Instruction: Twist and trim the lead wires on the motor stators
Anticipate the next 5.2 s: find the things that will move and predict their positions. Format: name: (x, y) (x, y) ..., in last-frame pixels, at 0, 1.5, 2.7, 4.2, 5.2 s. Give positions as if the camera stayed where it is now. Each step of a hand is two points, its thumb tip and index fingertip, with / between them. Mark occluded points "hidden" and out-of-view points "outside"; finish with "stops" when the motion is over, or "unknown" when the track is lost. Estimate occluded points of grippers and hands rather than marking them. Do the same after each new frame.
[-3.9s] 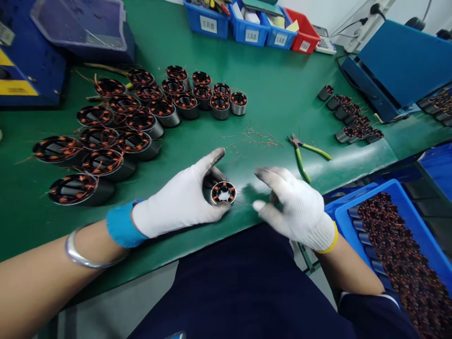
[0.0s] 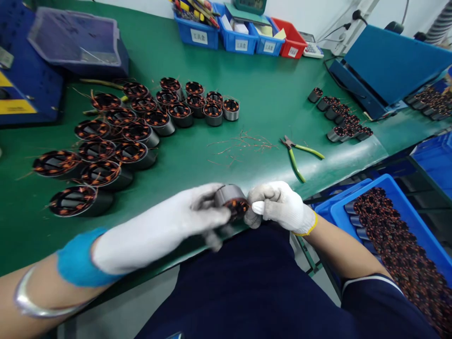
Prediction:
copper-wound motor stator: (232, 202) (207, 196) (201, 175) (217, 181) (236, 192)
green-handled cutting pliers: (296, 152) (296, 152) (268, 168) (260, 173) (263, 168)
left hand: (232, 207)/(235, 212) (214, 208)/(221, 190) (215, 173)/(218, 173) (226, 190)/(219, 172) (224, 191)/(223, 187)
right hand: (250, 210)/(252, 215) (276, 178)/(275, 164) (274, 193)/(261, 177) (253, 193)/(265, 164) (233, 201)/(237, 172)

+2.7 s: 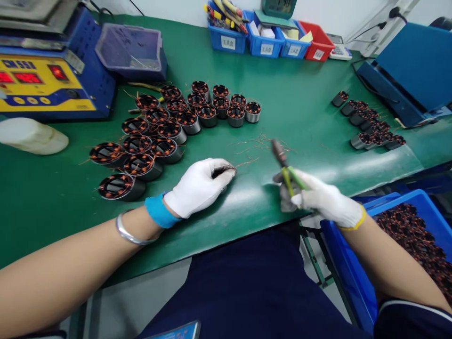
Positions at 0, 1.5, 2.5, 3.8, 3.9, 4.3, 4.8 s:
copper-wound motor stator: (221, 174) (235, 181) (255, 194) (261, 185) (258, 187) (257, 186) (253, 189)
green-handled cutting pliers: (287, 172) (277, 177) (284, 174) stops
left hand: (235, 174)/(236, 173) (243, 191)/(237, 172) (243, 192)/(243, 187) (227, 177)/(219, 182) (233, 188)/(229, 176) (222, 191)/(219, 190) (226, 172)/(215, 179)
right hand: (291, 199)/(279, 181) (268, 197)/(283, 168) (251, 202)/(255, 174) (261, 187)/(264, 172) (260, 188)/(263, 173) (258, 187)/(261, 173) (250, 189)/(260, 174)

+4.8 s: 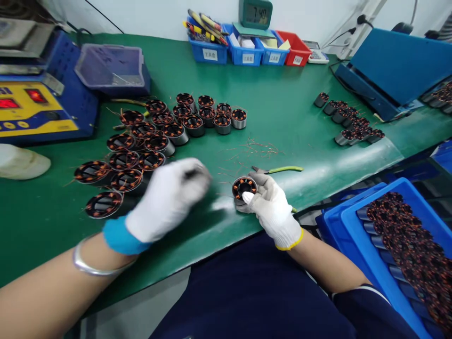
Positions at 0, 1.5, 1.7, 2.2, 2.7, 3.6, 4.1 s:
copper-wound motor stator: (244, 191) (233, 205) stops
green-handled cutting pliers: (273, 173) (273, 173) (273, 173) (273, 173) (273, 173) (259, 182) (252, 182)
left hand: (216, 177)/(206, 185) (240, 197)/(238, 194) (222, 175)/(219, 183) (228, 173)/(225, 178) (229, 193)/(214, 168) (236, 194)/(225, 167) (234, 194)/(226, 165)
right hand: (241, 192)/(252, 176) (227, 217)/(238, 197) (226, 218)/(239, 201) (223, 220)/(240, 205) (282, 209)/(282, 162) (273, 185)/(256, 165) (268, 182)/(255, 171)

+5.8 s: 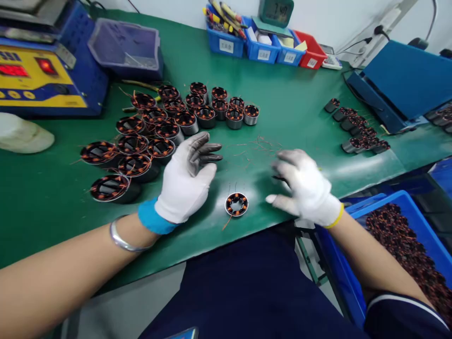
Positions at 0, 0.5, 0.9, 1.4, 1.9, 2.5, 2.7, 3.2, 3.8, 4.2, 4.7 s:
copper-wound motor stator: (237, 204) (289, 167) (359, 143) (362, 145) hidden hidden hidden hidden hidden hidden hidden
copper-wound motor stator: (169, 132) (169, 132) hidden hidden hidden (193, 142) (239, 190) (239, 195) stops
green-handled cutting pliers: (274, 169) (290, 169) (301, 169) stops
left hand: (219, 167)/(209, 135) (222, 168)/(218, 134) (225, 167)/(218, 142) (228, 169)/(225, 144) (201, 152)/(179, 138) (203, 154)/(200, 149) (235, 201)/(237, 191) (251, 201)/(235, 157) (248, 202)/(231, 154) (246, 204)/(223, 146) (241, 203)/(241, 157)
right hand: (266, 203)/(269, 171) (290, 175)/(293, 167) (348, 145)/(358, 139) (304, 131)/(317, 122) (271, 175)/(276, 138) (272, 193)/(277, 162) (256, 216)/(257, 183) (256, 185)/(257, 188) (253, 176)/(255, 181) (246, 178)/(248, 182) (264, 192)/(266, 188)

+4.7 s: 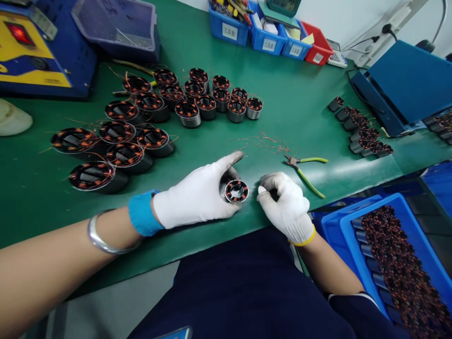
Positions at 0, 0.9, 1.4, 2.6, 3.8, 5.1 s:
copper-wound motor stator: (235, 192) (237, 199) (237, 199) (253, 221) (245, 215) (224, 183)
left hand: (241, 201)/(242, 153) (241, 201)/(247, 198) (241, 200)/(244, 199) (236, 212)/(236, 216) (255, 223)/(262, 209) (233, 190)/(232, 186)
right hand: (265, 191)/(267, 187) (264, 203)/(261, 201) (252, 204)/(251, 199) (273, 218)/(270, 220) (263, 222)/(263, 220) (308, 194)/(314, 155)

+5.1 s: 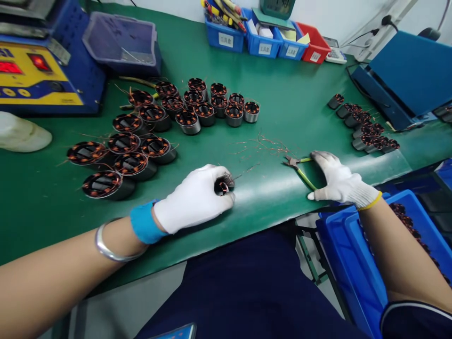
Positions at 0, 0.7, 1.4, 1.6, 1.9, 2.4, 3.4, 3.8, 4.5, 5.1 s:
copper-wound motor stator: (224, 186) (224, 180) (223, 179) (223, 179) (223, 180) (218, 191) (245, 193) (258, 184) (250, 190) (237, 190)
green-handled cutting pliers: (301, 167) (297, 173) (264, 195) (265, 196) (262, 196) (275, 182) (290, 179) stops
left hand: (232, 192)/(232, 188) (238, 179)/(236, 184) (237, 181)/(239, 184) (237, 181)/(239, 183) (237, 181)/(239, 183) (233, 202)/(219, 177) (249, 210)/(229, 192) (244, 207)/(227, 201) (240, 180)/(225, 195) (249, 186)/(240, 183)
right hand: (310, 193)/(314, 153) (296, 189)/(286, 163) (272, 220)/(257, 193) (271, 219)/(258, 193) (268, 218)/(257, 191) (277, 194)/(276, 172) (248, 195)/(245, 179) (263, 181)/(256, 172) (255, 189)/(251, 175) (240, 227)/(247, 184)

